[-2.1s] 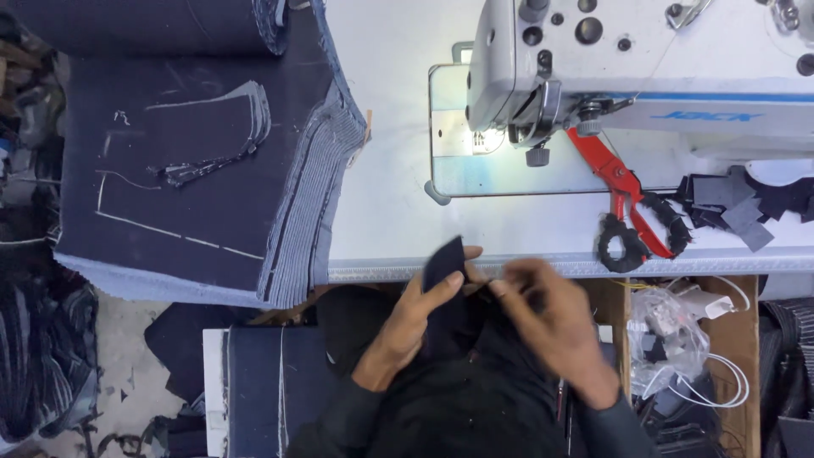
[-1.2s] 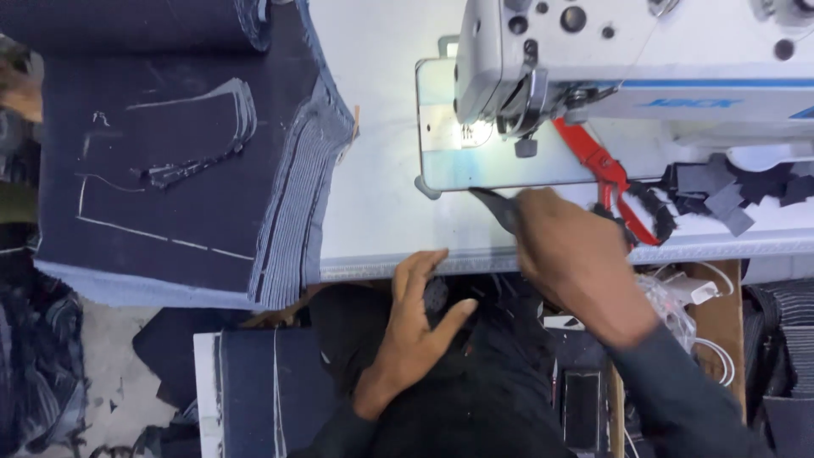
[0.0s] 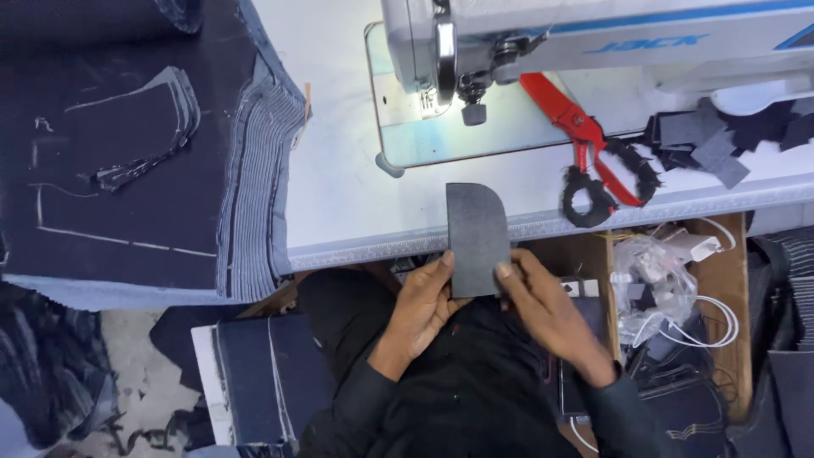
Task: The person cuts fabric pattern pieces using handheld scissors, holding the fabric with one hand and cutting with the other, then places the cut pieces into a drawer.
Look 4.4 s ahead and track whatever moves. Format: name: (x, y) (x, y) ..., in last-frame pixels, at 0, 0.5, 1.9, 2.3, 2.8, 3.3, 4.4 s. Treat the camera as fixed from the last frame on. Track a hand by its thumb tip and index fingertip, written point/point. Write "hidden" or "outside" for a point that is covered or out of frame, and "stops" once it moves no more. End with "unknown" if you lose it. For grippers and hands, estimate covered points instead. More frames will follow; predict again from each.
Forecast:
red scissors with cloth-wrapped handles: (588, 135) (588, 135) (588, 135) (588, 135) (588, 135) (588, 135) (521, 315)
grey denim piece with a curved corner: (477, 240) (483, 232) (474, 232) (470, 232) (485, 239) (477, 234) (506, 207)
left hand: (444, 255)/(473, 261) (458, 260)/(462, 266) (458, 259)/(464, 275) (456, 259)/(466, 271) (463, 261)/(466, 265) (460, 267)/(447, 240) (501, 253)/(497, 222)
right hand: (501, 270)/(491, 265) (488, 271)/(513, 270) (507, 258)/(506, 253) (500, 255)/(510, 234) (494, 247)/(495, 247) (563, 249)/(578, 223) (515, 374)/(529, 331)

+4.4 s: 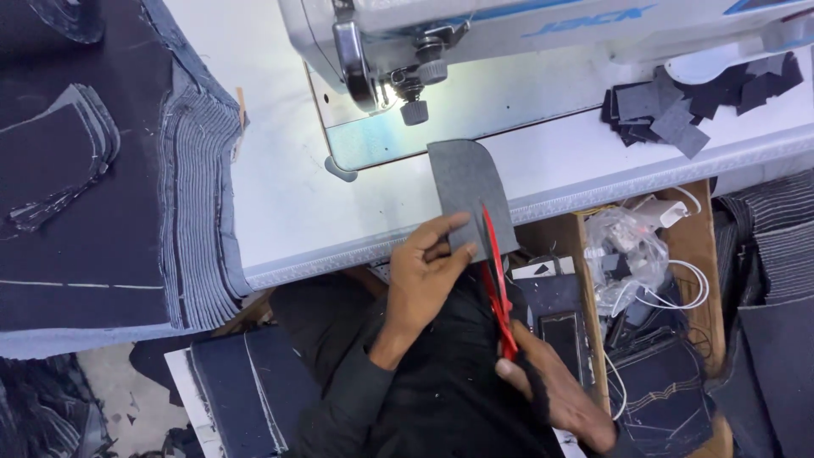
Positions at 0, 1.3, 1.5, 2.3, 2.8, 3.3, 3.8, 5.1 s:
red scissors with cloth-wrapped handles: (501, 305) (489, 292) (492, 276) (508, 228) (561, 289) (594, 253) (604, 233) (613, 217)
grey denim piece with a curved corner: (472, 201) (476, 220) (488, 227) (473, 117) stops
straight grey denim strip: hidden hidden hidden (471, 208) (509, 185) (582, 170) (616, 144) (602, 126)
left hand: (472, 249)/(465, 216) (468, 227)/(457, 188) (475, 239)/(465, 195) (478, 215)/(474, 175) (530, 178)/(523, 160) (593, 169)/(580, 162) (614, 148)/(600, 154) (606, 126)/(597, 128)
right hand: (500, 366)/(511, 320) (472, 343)/(492, 343) (473, 337)/(482, 319) (482, 294)/(511, 301) (568, 331)/(558, 334) (595, 296)/(591, 309) (605, 281)/(611, 284) (616, 260)/(620, 278)

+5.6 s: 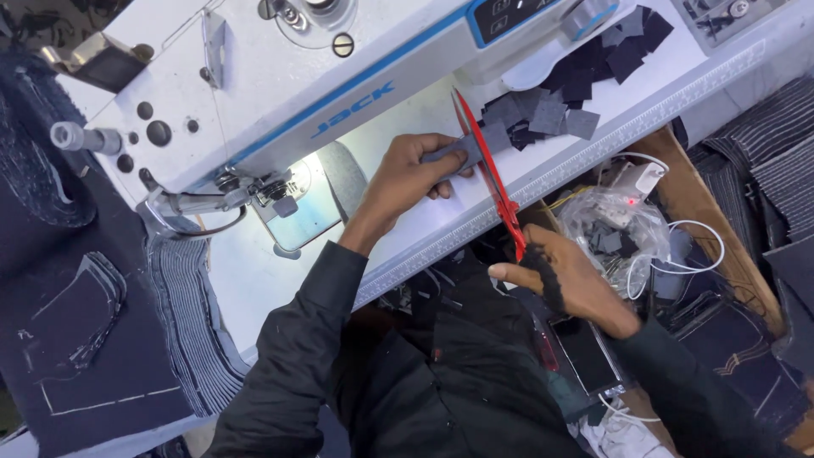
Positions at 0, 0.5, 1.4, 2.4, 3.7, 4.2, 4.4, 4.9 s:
red scissors with cloth-wrapped handles: (507, 211) (505, 223) (497, 217) (412, 206) (322, 186) stops
grey denim piece with a curved corner: (345, 178) (345, 178) (345, 178) (345, 178) (349, 309) (360, 275) (352, 282) (351, 277)
straight grey denim strip: (460, 151) (434, 142) (453, 150) hidden hidden hidden hidden hidden
left hand: (461, 155)/(470, 154) (443, 142)/(445, 130) (454, 151)/(459, 149) (347, 284)/(338, 255) (317, 288)/(365, 281) (369, 300)/(381, 295) (362, 308)/(364, 288) (363, 312)/(361, 293)
right hand: (498, 267)/(520, 257) (510, 260)/(529, 273) (487, 274)/(518, 271) (422, 251)/(455, 243) (381, 342)/(379, 342) (387, 308)/(390, 292) unknown

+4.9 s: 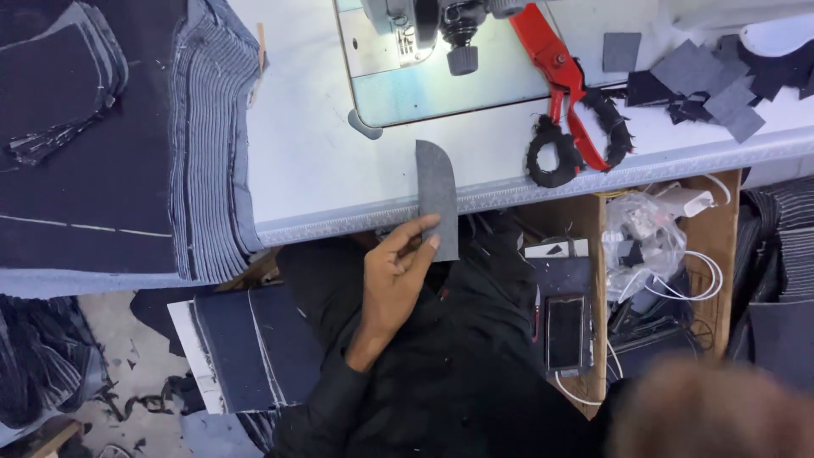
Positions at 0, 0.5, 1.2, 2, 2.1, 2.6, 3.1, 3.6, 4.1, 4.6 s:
red scissors with cloth-wrapped handles: (566, 80) (561, 97) (497, 292) (489, 287) (491, 281) (489, 290) (501, 279) (524, 299) (526, 290) (499, 296)
grey denim piece with a curved corner: (438, 201) (435, 206) (453, 181) (452, 192) (459, 201) (465, 218) (483, 248) (461, 242) (444, 254) (360, 275)
left hand: (435, 245)/(435, 221) (423, 234)/(428, 222) (469, 233)/(464, 197) (466, 228)/(461, 193) (470, 237)/(467, 202) (471, 228)/(467, 189) (479, 256)/(478, 214) (461, 244)/(469, 217) (443, 257)/(457, 235) (367, 247)/(361, 214)
right hand: (578, 279)/(595, 259) (555, 170)/(582, 148) (490, 346)/(492, 314) (470, 341)/(487, 332) (468, 336)/(484, 316) (465, 337)/(493, 340) (459, 328)/(483, 316) (510, 345)/(509, 317) (513, 333)/(551, 343) (500, 344)/(532, 336)

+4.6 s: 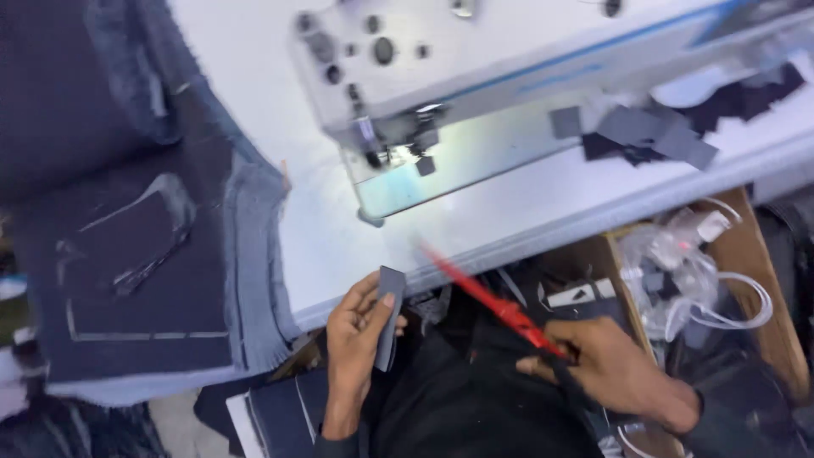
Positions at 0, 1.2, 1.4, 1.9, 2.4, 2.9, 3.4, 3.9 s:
red scissors with cloth-wrapped handles: (513, 316) (553, 169) (550, 212) (584, 322) (607, 256) (632, 235) (625, 239) (617, 232)
grey denim piece with a curved corner: (388, 316) (457, 240) (453, 239) (545, 181) (574, 182) (559, 149) (574, 156) (574, 158)
left hand: (393, 293)/(385, 265) (454, 245)/(460, 253) (446, 241)/(454, 251) (533, 180)/(535, 190) (577, 181)/(579, 193) (572, 142)/(571, 159) (570, 156)/(570, 153) (579, 159)/(578, 159)
right hand: (526, 362)/(557, 352) (563, 232)/(585, 197) (558, 275)/(576, 242) (577, 361)/(571, 365) (589, 300)/(588, 286) (609, 278)/(619, 295) (608, 281)/(615, 298) (583, 287)/(601, 285)

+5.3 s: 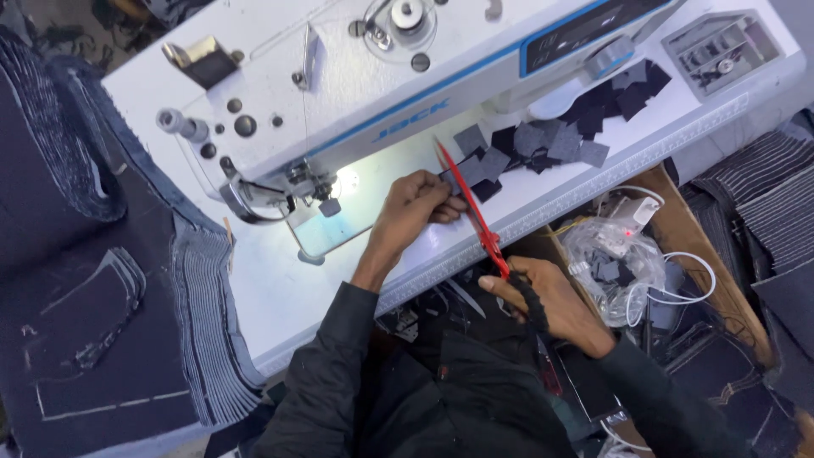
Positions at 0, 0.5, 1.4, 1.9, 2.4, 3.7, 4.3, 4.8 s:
red scissors with cloth-wrapped handles: (490, 242) (517, 243) (756, 15) (734, 44) stops
grey denim piece with a curved corner: (450, 182) (407, 240) (405, 246) (405, 246) (405, 246) hidden hidden hidden
pile of small denim squares: (565, 131) (565, 131) (579, 125) (549, 135) (524, 153) (489, 169) stops
left hand: (444, 184)/(450, 192) (410, 248)/(399, 248) (554, 191)/(491, 131) (543, 179)/(500, 118) (499, 152)/(482, 108) (453, 220)/(450, 176) (456, 194)/(462, 178) (448, 191)/(445, 176)
right hand: (486, 279)/(509, 295) (524, 290)/(548, 302) (711, 69)/(737, 42) (526, 138)/(594, 82) (488, 204)/(527, 114) (453, 219)/(461, 150) (457, 207)/(458, 160) (468, 180)/(476, 168)

